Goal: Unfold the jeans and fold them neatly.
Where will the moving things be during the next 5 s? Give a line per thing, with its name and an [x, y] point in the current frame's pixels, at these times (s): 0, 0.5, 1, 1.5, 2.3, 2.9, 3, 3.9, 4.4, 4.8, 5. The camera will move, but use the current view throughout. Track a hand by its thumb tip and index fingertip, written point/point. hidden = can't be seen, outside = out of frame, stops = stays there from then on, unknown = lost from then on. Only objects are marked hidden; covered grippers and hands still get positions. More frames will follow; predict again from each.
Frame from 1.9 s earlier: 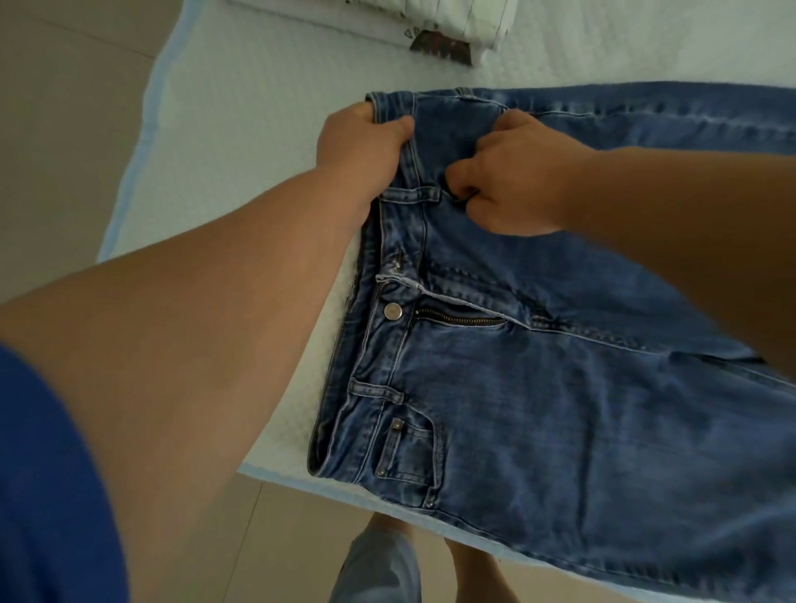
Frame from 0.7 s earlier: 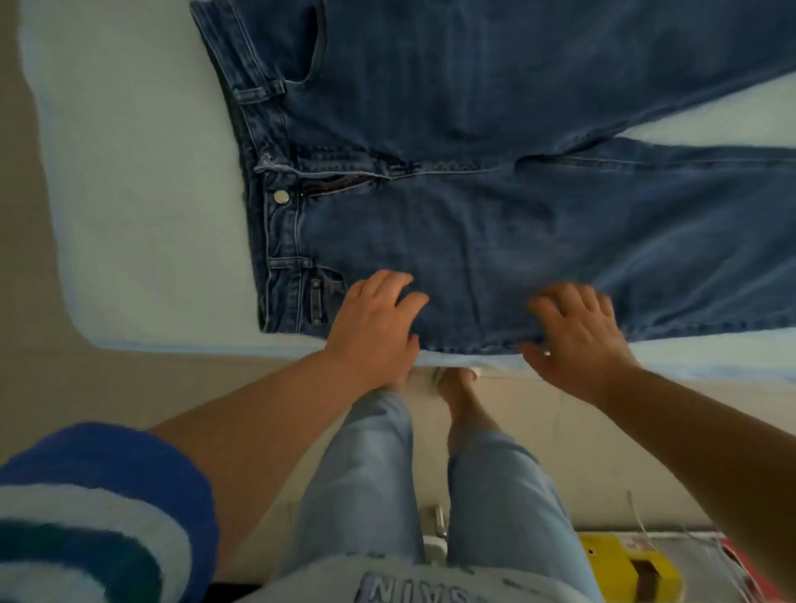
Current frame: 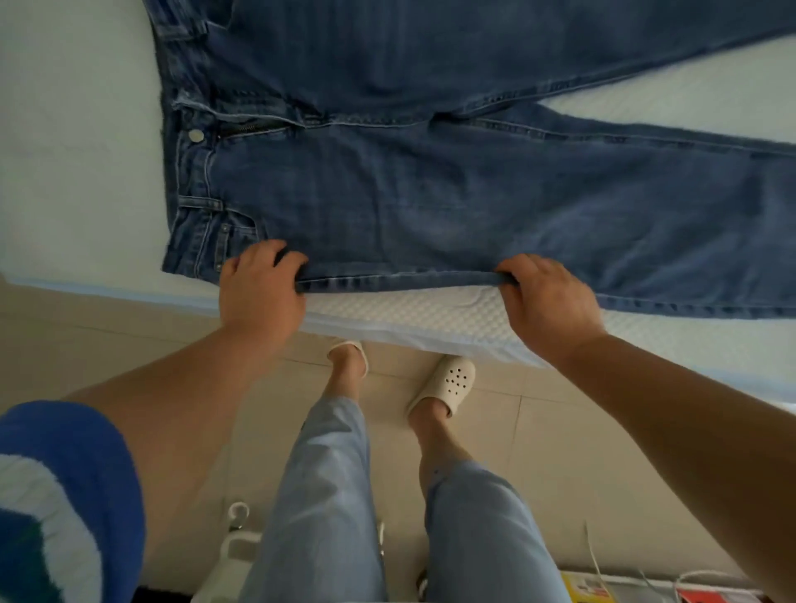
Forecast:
blue denim jeans: [485, 143] [465, 45] [498, 37] [493, 49] [503, 26] [603, 25] [620, 26] [608, 47] [624, 33] [729, 78] [700, 140]
left hand: [290, 284]/[294, 254] [228, 60]/[222, 58] outside outside [618, 102]/[630, 45] outside outside outside outside outside outside
right hand: [503, 272]/[498, 264] [544, 27]/[553, 23] outside outside [649, 197]/[648, 145] outside outside outside outside outside outside

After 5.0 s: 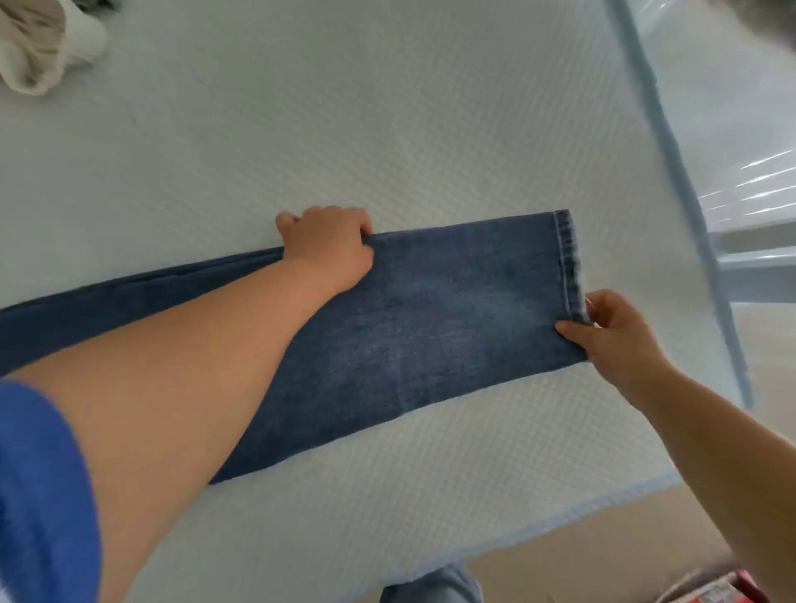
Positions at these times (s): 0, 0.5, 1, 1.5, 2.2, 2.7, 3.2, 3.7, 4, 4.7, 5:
blue denim jeans: [330, 348] [428, 335] [422, 337] [430, 342] [427, 335] [256, 349] [150, 383] [121, 387] [118, 386] [75, 409] [49, 428]
left hand: [366, 241]/[373, 231] [536, 242]/[521, 213] [547, 223]/[532, 223] [587, 227]/[549, 228] [528, 205]/[535, 177] [221, 411]/[225, 397] [97, 521]/[80, 468] [61, 482]/[68, 442] [46, 482]/[76, 451] [33, 522]/[41, 460] [14, 533]/[30, 476]
right hand: [552, 326]/[575, 316] [559, 292]/[571, 291] [572, 288]/[571, 300] [571, 311]/[564, 306] [571, 310]/[598, 297] [376, 400]/[375, 375] [216, 459]/[218, 426] [161, 444]/[183, 448] [56, 511]/[95, 463] [82, 553]/[92, 560] [59, 576]/[79, 576]

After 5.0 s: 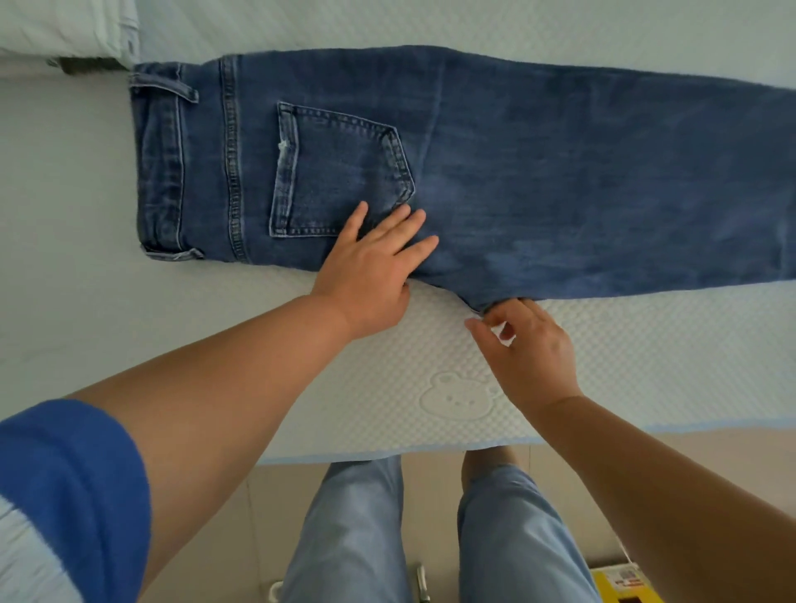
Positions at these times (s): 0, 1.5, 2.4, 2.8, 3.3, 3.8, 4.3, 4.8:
blue denim jeans: [498, 180] [500, 161] [478, 164] [470, 155] [608, 167] [665, 176] [679, 180] [636, 181]
left hand: [403, 279]/[429, 230] [443, 207]/[431, 222] [313, 247]/[324, 270] [284, 188]/[286, 175] [458, 247]/[471, 184] [547, 255]/[517, 234] [554, 218]/[561, 169] [626, 242]/[597, 265]
right hand: [469, 320]/[486, 326] [495, 213]/[516, 239] [452, 285]/[464, 206] [454, 287]/[459, 206] [471, 279]/[459, 230] [609, 288]/[594, 266] [642, 293]/[646, 250] outside

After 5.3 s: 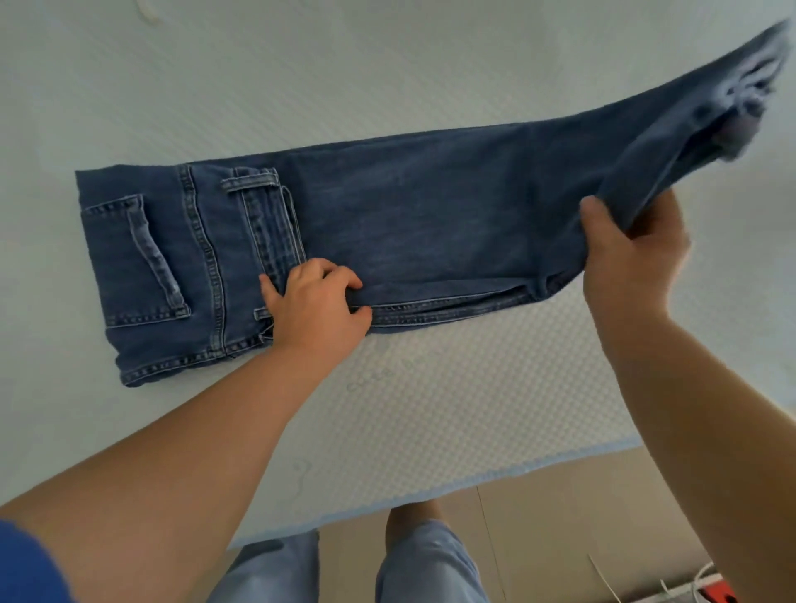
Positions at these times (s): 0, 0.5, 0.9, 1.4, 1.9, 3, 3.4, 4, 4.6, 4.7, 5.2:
blue denim jeans: [404, 230] [310, 239] [306, 239] [305, 239] [298, 228] [217, 248] [237, 254] [146, 321] outside outside outside
left hand: [364, 301]/[355, 282] [362, 276]/[325, 244] [374, 235]/[367, 233] [382, 289]/[367, 233] [344, 236]/[353, 230] [101, 288]/[103, 292] [130, 310]/[114, 303] outside outside outside outside
right hand: [584, 196]/[600, 181] [433, 315]/[440, 275] [484, 290]/[514, 233] [488, 270]/[491, 264] [403, 253]/[403, 247] [201, 346]/[234, 289] [260, 318]/[280, 287] [97, 352]/[156, 316] outside outside outside

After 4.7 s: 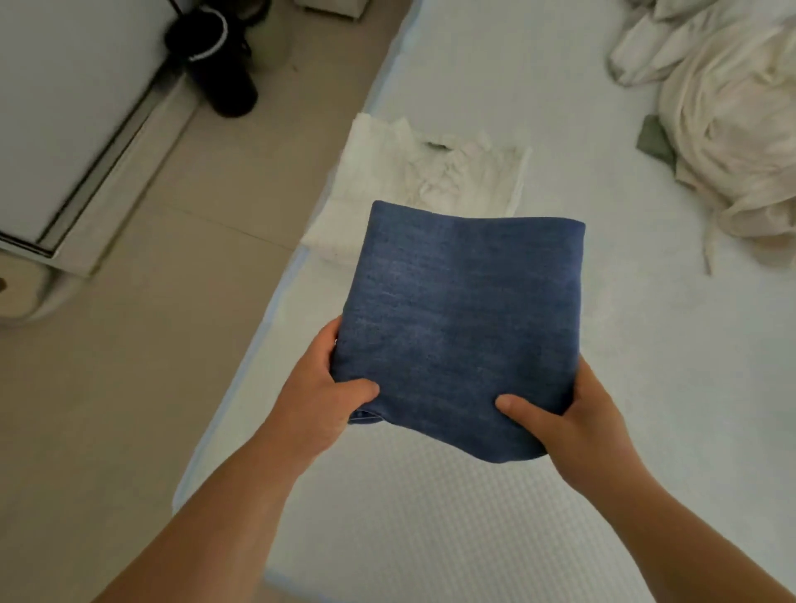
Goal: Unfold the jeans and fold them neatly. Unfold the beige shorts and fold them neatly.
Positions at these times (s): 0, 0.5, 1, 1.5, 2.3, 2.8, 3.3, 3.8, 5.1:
blue denim jeans: [463, 326] [433, 180] [428, 194] [414, 175] stops
beige drawstring shorts: [736, 137] [736, 137] [736, 137] [736, 137] [741, 167] [701, 274] outside outside outside
left hand: [369, 384]/[372, 313] [359, 193]/[351, 153] [358, 220]/[366, 191] [482, 318]/[494, 308] [618, 317]/[609, 279] [698, 337]/[716, 297] unknown
right hand: [496, 391]/[534, 342] [441, 196]/[500, 150] [446, 222]/[460, 204] [628, 361]/[633, 352] [748, 252]/[743, 256] [720, 413]/[740, 430] outside unknown

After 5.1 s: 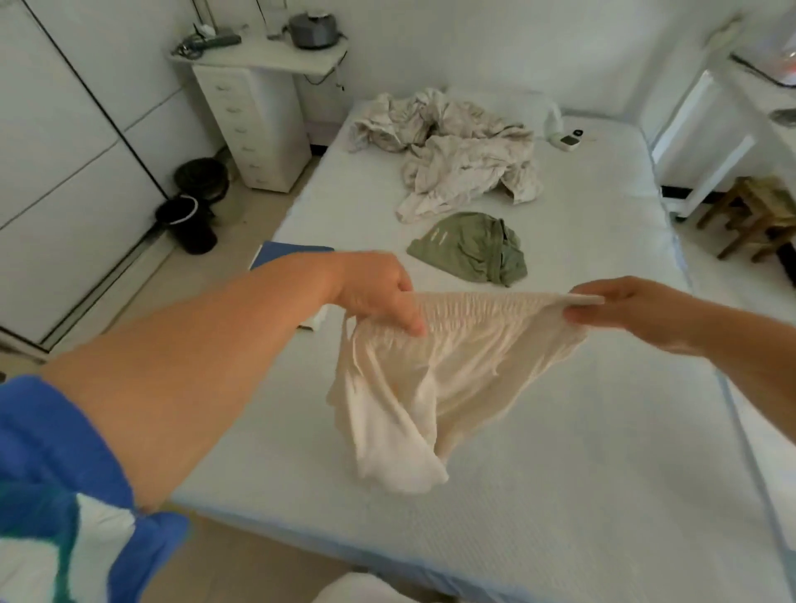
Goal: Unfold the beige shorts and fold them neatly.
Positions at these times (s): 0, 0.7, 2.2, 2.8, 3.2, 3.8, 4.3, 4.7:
beige drawstring shorts: [435, 373] [485, 355] [529, 333] [507, 300] [526, 327] outside [536, 403] [418, 399]
left hand: [433, 326]/[402, 321] [422, 291]/[387, 285] [424, 217]/[399, 228] [404, 212]/[379, 217] [453, 257]/[459, 233] [669, 406]/[660, 394] [448, 429]/[436, 428] [356, 441]/[348, 447]
right hand: [556, 320]/[551, 313] [637, 293]/[665, 300] [703, 263]/[744, 259] [693, 270]/[721, 278] [731, 301]/[731, 307] outside [531, 326]/[518, 327] [405, 339]/[395, 340]

